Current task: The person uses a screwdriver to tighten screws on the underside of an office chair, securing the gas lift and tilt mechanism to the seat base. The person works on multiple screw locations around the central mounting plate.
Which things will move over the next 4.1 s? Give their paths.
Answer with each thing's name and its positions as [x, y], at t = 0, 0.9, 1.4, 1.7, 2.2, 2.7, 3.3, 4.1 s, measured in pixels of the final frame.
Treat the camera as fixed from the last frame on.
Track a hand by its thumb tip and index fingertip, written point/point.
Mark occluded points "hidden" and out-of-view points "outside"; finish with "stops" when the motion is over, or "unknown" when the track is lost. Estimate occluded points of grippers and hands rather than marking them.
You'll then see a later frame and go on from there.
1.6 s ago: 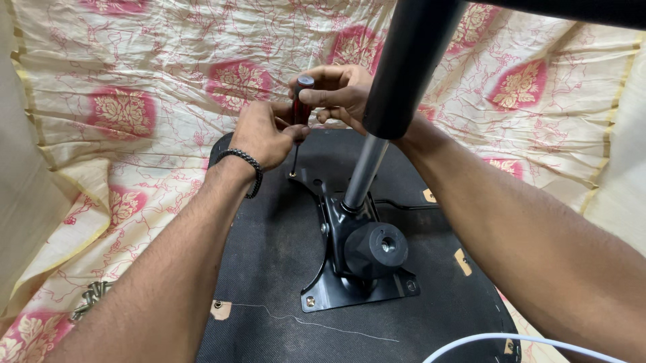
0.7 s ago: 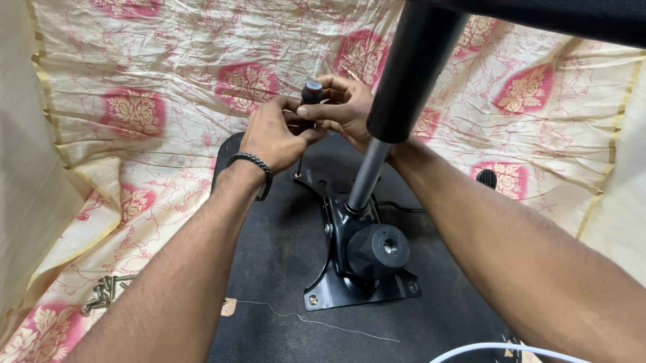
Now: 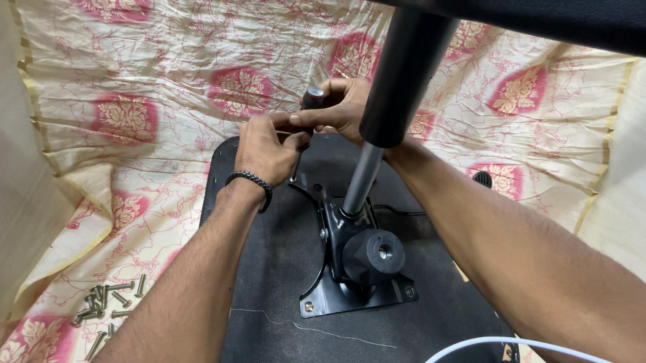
left hand: [301, 134]/[306, 127] [302, 131]/[304, 125] [306, 130]/[300, 121] [304, 136]/[304, 135] [306, 138]/[302, 138] [304, 138]/[307, 135] [281, 183]/[285, 171] [285, 186]/[286, 174]
right hand: [297, 119]/[306, 107] [294, 117]/[294, 93] [302, 120]/[286, 80] [298, 120]/[284, 94] [293, 122]/[291, 94] [302, 114]/[290, 89] [310, 120]/[309, 103] [307, 144]/[317, 125]

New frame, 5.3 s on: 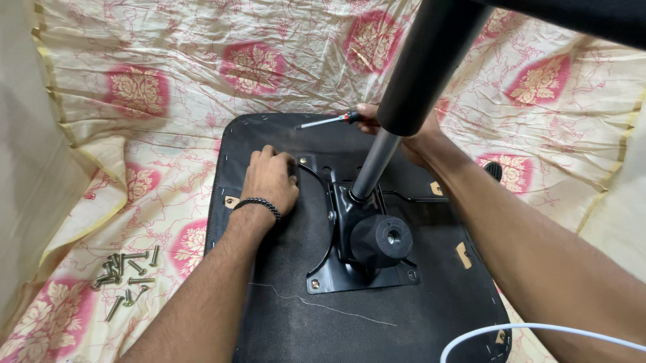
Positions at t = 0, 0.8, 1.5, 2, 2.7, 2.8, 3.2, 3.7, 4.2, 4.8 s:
red and black screwdriver: [348, 117] [368, 152] [398, 170] [407, 163] [425, 154] [422, 159] [412, 158] [414, 162] [427, 163] [426, 213]
brass-coloured screw: hidden hidden hidden hidden [344, 176] [350, 174] [350, 174] [349, 179] [331, 218] hidden
left hand: [292, 180]/[293, 164] [161, 269]/[161, 256] [149, 258]/[156, 256] [229, 177]/[230, 200] [351, 178]/[343, 175] [361, 172]/[354, 173] [363, 172]/[358, 177] [361, 175]/[359, 181] [333, 219]/[330, 215] [297, 244]/[312, 254]
right hand: [364, 109]/[368, 108] [399, 152]/[389, 156] [416, 169]/[409, 175] [433, 160]/[431, 168] [441, 149]/[460, 154] [433, 153]/[454, 153] [427, 149]/[446, 155] [429, 155]/[446, 160] [441, 154]/[468, 157] [443, 229]/[451, 227]

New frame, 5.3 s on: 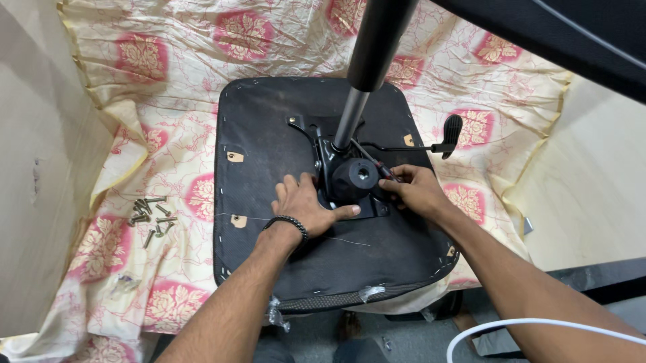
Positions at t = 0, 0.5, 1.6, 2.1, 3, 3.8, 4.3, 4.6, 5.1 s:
red and black screwdriver: [383, 169] [380, 172] [385, 186] [385, 194] [385, 197] [394, 194] [406, 173] [413, 162] [390, 103]
left hand: [359, 216]/[311, 181] [378, 196]/[308, 188] [365, 199]/[318, 182] [363, 200]/[318, 178] [359, 198]/[321, 178] [372, 195]/[319, 178] [355, 206]/[311, 171] [303, 165]/[301, 164] [315, 110]/[315, 112]
right hand: [381, 184]/[384, 181] [387, 198]/[384, 193] [374, 222]/[386, 199] [374, 222]/[394, 201] [378, 223]/[392, 204] [385, 219]/[389, 195] [396, 196]/[397, 187] [402, 177]/[403, 173] [373, 107]/[374, 116]

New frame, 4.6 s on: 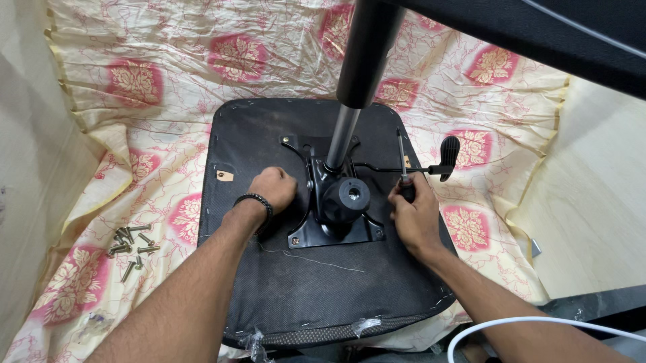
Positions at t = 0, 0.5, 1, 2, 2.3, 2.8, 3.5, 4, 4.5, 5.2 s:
red and black screwdriver: [406, 179] [382, 118] [386, 138] [382, 179] [382, 178] [380, 173] [382, 173] [381, 173] [381, 173] [389, 183]
black tilt mechanism with gas lift: [334, 192] [334, 192] [338, 185] [335, 188] [334, 186] [333, 185] [334, 183] [333, 182] [332, 181] [327, 179]
left hand: [291, 182]/[289, 181] [303, 125]/[303, 127] [370, 128]/[357, 140] [348, 135]/[340, 144] [351, 137]/[341, 148] [351, 143]/[340, 154] [346, 147]/[334, 148] [350, 148]/[333, 141] [345, 162]/[338, 151] [283, 207]/[287, 193]
right hand: [395, 195]/[396, 191] [364, 122]/[366, 131] [379, 138]/[390, 143] [375, 181]/[387, 171] [373, 177]/[388, 163] [373, 170]/[393, 164] [377, 169]/[395, 163] [376, 167]/[397, 164] [378, 166]/[396, 162] [383, 178]/[392, 170]

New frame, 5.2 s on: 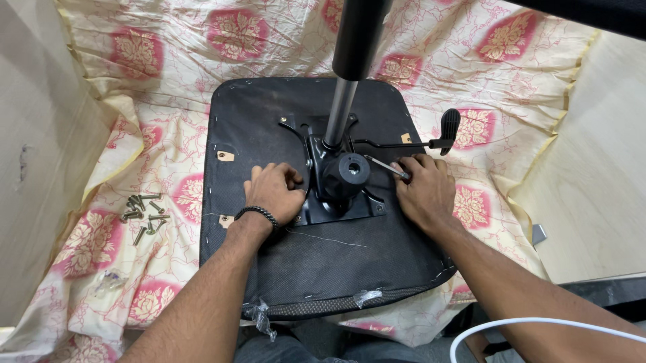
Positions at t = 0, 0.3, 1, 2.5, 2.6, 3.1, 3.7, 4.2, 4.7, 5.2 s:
red and black screwdriver: [400, 173] [398, 187] [398, 180] [397, 185] [398, 183] [400, 184] [399, 186] [402, 187] stops
brass-coloured screw: hidden hidden [313, 202] [391, 210] [392, 209] [390, 209] [391, 207] [392, 203] stops
left hand: [294, 196]/[299, 182] [277, 193]/[289, 192] [310, 203]/[316, 194] [391, 211]/[389, 204] [393, 210]/[391, 204] [392, 210]/[388, 203] [387, 208]/[388, 201] [380, 208]/[376, 206] [394, 201]/[393, 194] [400, 204]/[387, 199]
right hand: [393, 168]/[402, 161] [395, 189]/[397, 174] [393, 187]/[403, 189] [403, 198]/[401, 194] [404, 198]/[402, 194] [404, 197]/[398, 192] [404, 200]/[401, 188] [407, 188]/[406, 174] [414, 204]/[413, 192] [413, 205]/[414, 193]

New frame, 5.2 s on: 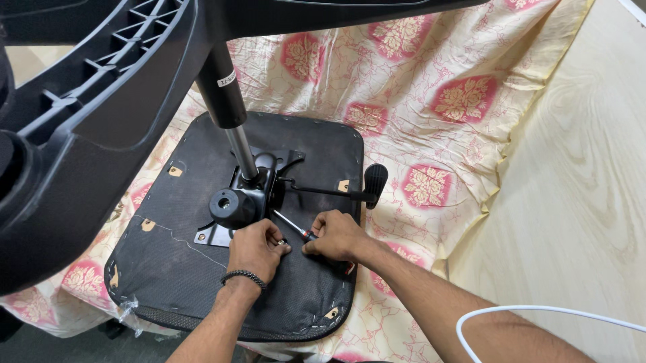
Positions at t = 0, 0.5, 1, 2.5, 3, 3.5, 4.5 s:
red and black screwdriver: [306, 235] [315, 224] [321, 207] [298, 203] stops
right hand: [307, 252]/[318, 240] [318, 237]/[323, 233] [344, 211]/[339, 200] [309, 204]/[308, 194] [311, 204]/[307, 193] [311, 204]/[307, 193] [307, 201]/[297, 187]

